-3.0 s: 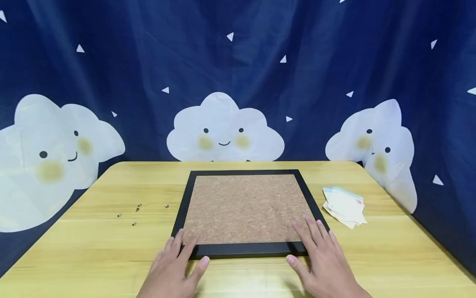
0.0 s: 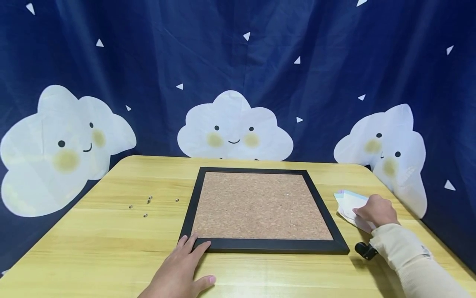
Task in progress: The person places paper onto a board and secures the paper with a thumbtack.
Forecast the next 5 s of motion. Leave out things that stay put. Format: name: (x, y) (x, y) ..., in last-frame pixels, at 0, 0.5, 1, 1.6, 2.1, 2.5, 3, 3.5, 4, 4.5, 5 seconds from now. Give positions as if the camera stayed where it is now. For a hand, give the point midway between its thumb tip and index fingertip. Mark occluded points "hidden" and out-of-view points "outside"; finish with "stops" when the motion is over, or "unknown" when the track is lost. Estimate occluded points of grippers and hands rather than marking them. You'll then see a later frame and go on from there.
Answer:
white note paper with teal top strip: (356, 204) (356, 202) (356, 202) (357, 202) (357, 199) (364, 202) (359, 200) (356, 196) (351, 193) (346, 192) (339, 194)
right hand: (363, 213) (365, 212) (365, 207) (365, 206) (367, 204) (370, 204) (371, 197) (369, 192) (363, 188) (358, 186) (351, 188)

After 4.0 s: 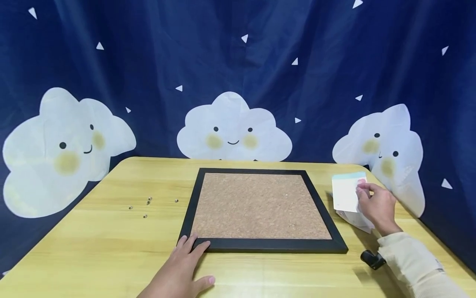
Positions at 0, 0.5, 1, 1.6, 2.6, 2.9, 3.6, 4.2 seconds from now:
white note paper with teal top strip: (349, 192) (344, 191) (337, 194) (332, 194) (327, 196) (321, 198) (317, 202) (311, 205)
right hand: (361, 188) (356, 186) (349, 188) (344, 189) (336, 192) (332, 194) (327, 197) (320, 200)

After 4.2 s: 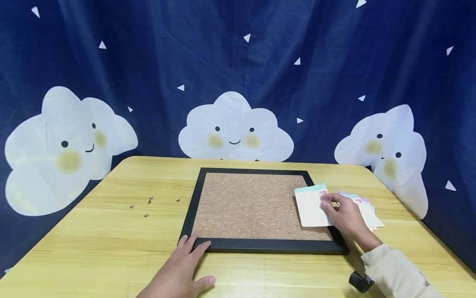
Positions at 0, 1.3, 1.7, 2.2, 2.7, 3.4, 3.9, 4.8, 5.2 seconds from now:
white note paper with teal top strip: (312, 206) (306, 212) (305, 213) (305, 217) stops
right hand: (321, 201) (316, 212) (314, 214) (313, 216) (312, 220) (311, 222) stops

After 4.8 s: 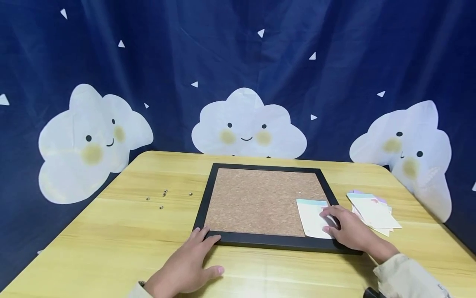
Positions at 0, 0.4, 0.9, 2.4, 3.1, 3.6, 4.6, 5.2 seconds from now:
left hand: (221, 254) (212, 229) (200, 199) (188, 198) (190, 197) (195, 188) (220, 189) (238, 186)

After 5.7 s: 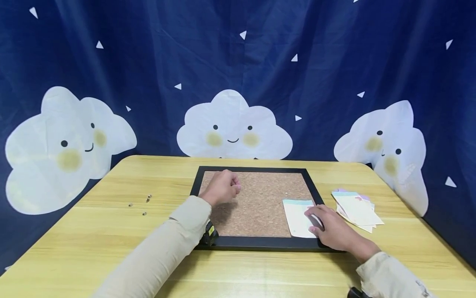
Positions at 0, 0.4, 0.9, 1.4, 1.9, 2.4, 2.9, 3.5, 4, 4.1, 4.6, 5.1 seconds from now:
small metal thumbtack: hidden hidden hidden hidden (285, 201) (290, 203) (293, 204) (296, 203) hidden hidden hidden hidden
left hand: (238, 190) (247, 192) (259, 189) (274, 189) (286, 197) (291, 199) (293, 201) stops

